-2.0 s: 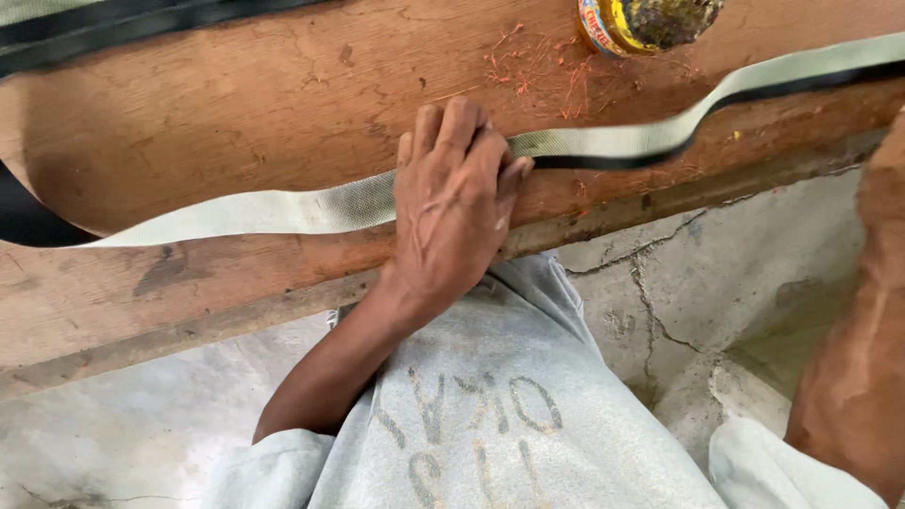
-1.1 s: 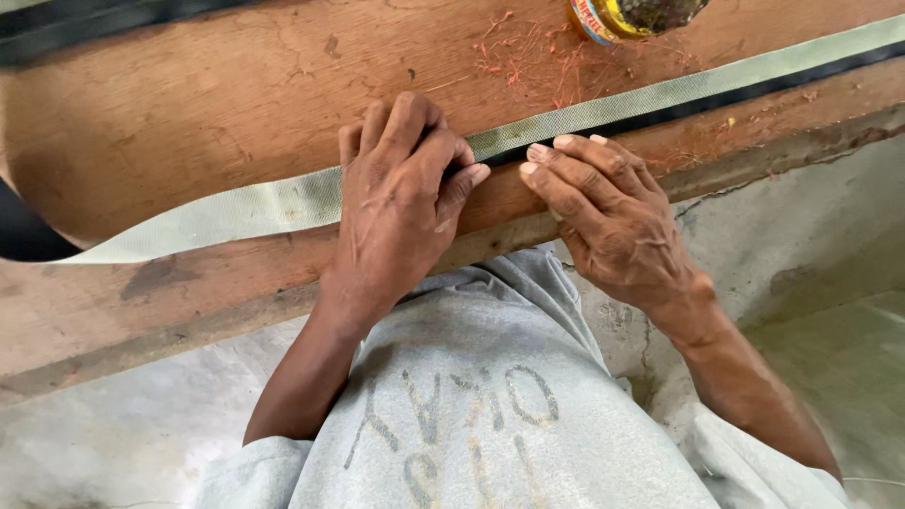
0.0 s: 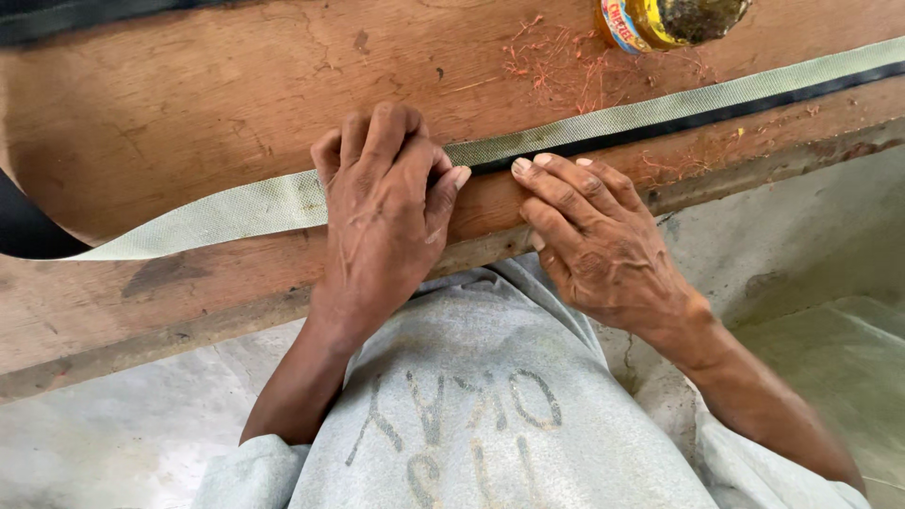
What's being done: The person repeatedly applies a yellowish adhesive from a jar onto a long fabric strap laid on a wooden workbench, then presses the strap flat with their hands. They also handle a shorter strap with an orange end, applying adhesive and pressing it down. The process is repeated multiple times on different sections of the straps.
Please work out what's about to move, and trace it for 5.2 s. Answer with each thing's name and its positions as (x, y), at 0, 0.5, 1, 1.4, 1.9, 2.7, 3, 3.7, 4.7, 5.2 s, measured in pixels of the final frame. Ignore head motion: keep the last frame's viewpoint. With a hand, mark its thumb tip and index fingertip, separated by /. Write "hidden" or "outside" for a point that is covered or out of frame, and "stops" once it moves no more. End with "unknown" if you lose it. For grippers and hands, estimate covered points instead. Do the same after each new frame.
long pale green and black strap with orange end: (481, 154) (468, 154) (437, 166) (408, 172) (386, 175) (349, 183) (330, 185) (327, 186) (352, 171) (364, 171)
left hand: (471, 175)/(445, 168) (466, 176)/(434, 167) (421, 190)/(393, 183) (405, 190)/(368, 189) (382, 189)/(344, 189) (340, 211)/(309, 205) (328, 212)/(289, 212) (307, 206)/(276, 216) (217, 162)/(201, 160) (149, 151)/(118, 135)
right hand: (537, 235)/(520, 198) (505, 235)/(488, 189) (496, 236)/(461, 181) (467, 248)/(454, 219) (452, 238)/(415, 193) (418, 254)/(381, 207) (404, 261)/(371, 225) (419, 239)/(362, 203) (852, 77)/(841, 57) (650, 129)/(645, 107)

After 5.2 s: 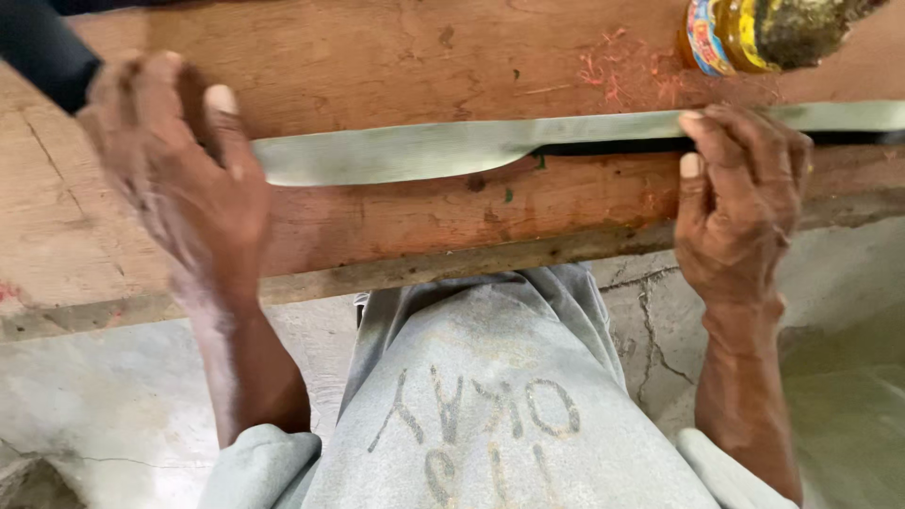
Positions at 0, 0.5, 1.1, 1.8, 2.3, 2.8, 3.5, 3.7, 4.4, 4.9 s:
long pale green and black strap with orange end: (410, 151) (456, 132) (580, 145) (552, 146) (527, 149) (518, 147) (473, 152) (469, 153) (429, 155) (417, 153)
left hand: (213, 103)/(189, 84) (116, 87)/(105, 92) (558, 173)/(554, 158) (539, 166)/(520, 162) (516, 168)/(484, 156) (509, 165)/(480, 163) (453, 173)/(428, 167) (453, 171)/(426, 168) (406, 170)/(366, 174) (406, 172)/(360, 161)
right hand: (694, 149)/(692, 127) (717, 151)/(732, 134) (723, 182)/(710, 174) (600, 219)/(580, 174) (582, 233)/(569, 209) (571, 222)/(537, 172) (541, 235)/(505, 178) (536, 227)/(492, 174) (509, 245)/(469, 200) (459, 242)/(458, 219)

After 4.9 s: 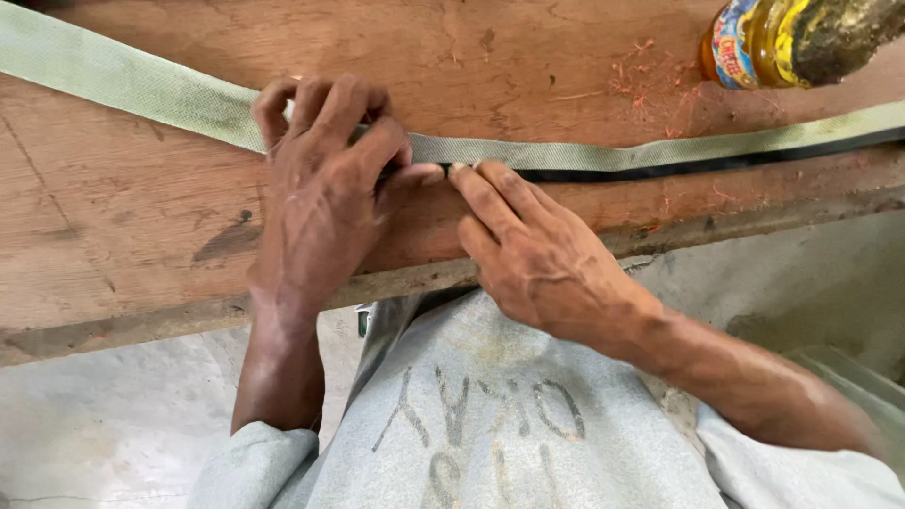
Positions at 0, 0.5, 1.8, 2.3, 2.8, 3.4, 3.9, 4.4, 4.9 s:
long pale green and black strap with orange end: (452, 151) (432, 151) (442, 153) (500, 168) (616, 149) (598, 158) (601, 159) (582, 161) (575, 164)
left hand: (444, 170)/(400, 156) (393, 170)/(364, 162) (363, 164)/(334, 160) (422, 198)/(398, 177) (599, 196)/(596, 160) (605, 178)/(580, 169) (597, 181)/(572, 175) (571, 183)/(552, 170) (563, 183)/(544, 164)
right hand: (484, 242)/(485, 219) (479, 238)/(449, 183) (528, 217)/(495, 174) (788, 193)/(814, 140) (856, 220)/(880, 185) (634, 230)/(634, 190) (614, 241)/(615, 193) (607, 245)/(609, 213) (577, 242)/(579, 209)

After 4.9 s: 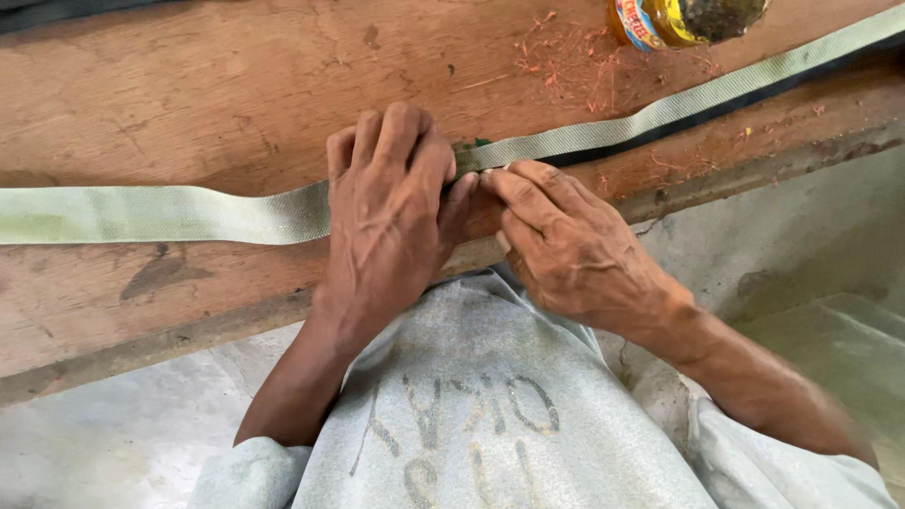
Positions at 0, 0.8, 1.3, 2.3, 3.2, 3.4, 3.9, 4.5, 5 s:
long pale green and black strap with orange end: (484, 157) (423, 172) (393, 180) (354, 188) (336, 190) (348, 186) (403, 170) (570, 137) (548, 133)
left hand: (472, 180)/(445, 165) (421, 195)/(383, 190) (383, 201)/(344, 204) (337, 212)/(307, 212) (314, 209)/(273, 219) (310, 209)/(273, 216) (333, 203)/(299, 208) (548, 162)/(531, 153) (516, 159)/(496, 151)
right hand: (505, 237)/(502, 202) (467, 254)/(470, 231) (460, 251)/(421, 202) (422, 266)/(386, 214) (378, 264)/(320, 213) (396, 255)/(335, 209) (683, 176)/(663, 135) (657, 193)/(635, 171) (568, 205)/(549, 157)

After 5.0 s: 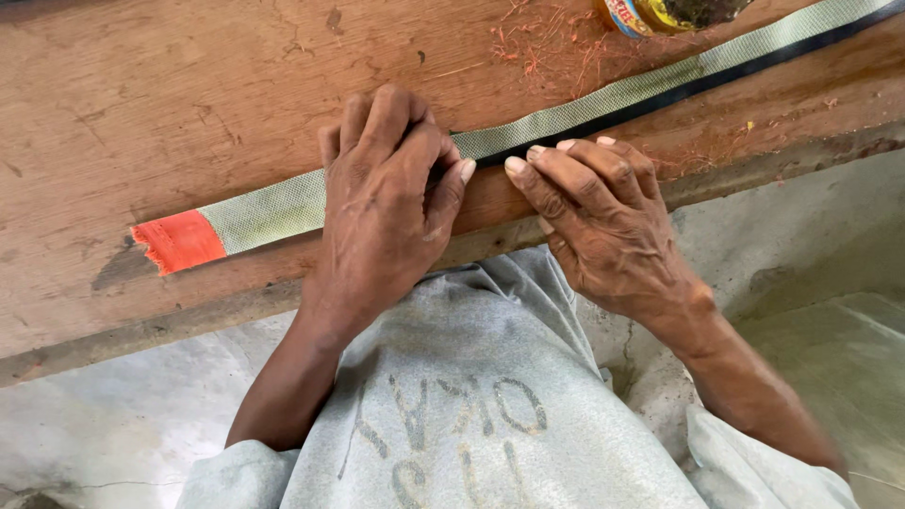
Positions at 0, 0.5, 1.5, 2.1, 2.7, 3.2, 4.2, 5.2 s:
long pale green and black strap with orange end: (509, 141) (522, 138) (494, 152) (469, 158) (453, 167) (454, 164) (444, 174) (579, 135)
left hand: (474, 169)/(452, 161) (476, 172)/(447, 166) (421, 175)/(386, 183) (370, 213)/(328, 203) (356, 211)/(324, 214) (345, 216)/(302, 211) (291, 228)/(253, 227) (423, 193)/(394, 202)
right hand: (535, 214)/(510, 166) (515, 233)/(508, 196) (503, 244)/(471, 194) (464, 258)/(462, 225) (466, 253)/(420, 198) (432, 280)/(428, 252) (384, 277)/(328, 238) (792, 128)/(814, 78)

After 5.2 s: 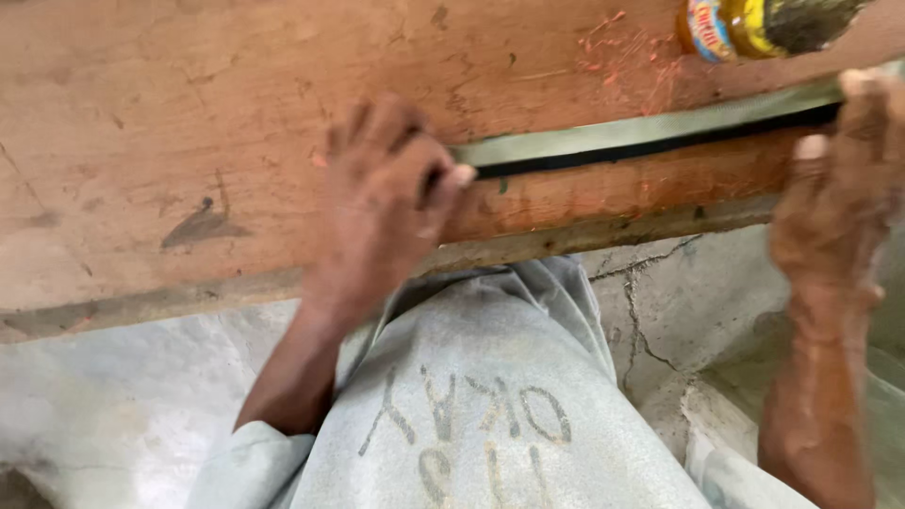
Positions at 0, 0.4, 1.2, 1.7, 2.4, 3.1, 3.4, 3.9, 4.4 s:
long pale green and black strap with orange end: (622, 139) (700, 133) (695, 135) (685, 134) (669, 135) (656, 140) (653, 137) (648, 137) (645, 144)
left hand: (474, 176)/(446, 183) (559, 189)/(547, 173) (533, 181)/(515, 171) (505, 187)/(478, 175) (491, 184)/(464, 172) (460, 191)/(435, 189) (457, 193)/(421, 180) (440, 183)/(418, 180) (441, 183)/(400, 164)
right hand: (816, 151)/(838, 108) (877, 184)/(868, 167) (584, 236)/(566, 187) (568, 246)/(549, 214) (530, 237)/(512, 188) (526, 243)/(490, 193) (509, 257)/(496, 235) (511, 259)/(459, 192) (505, 263)/(458, 196)

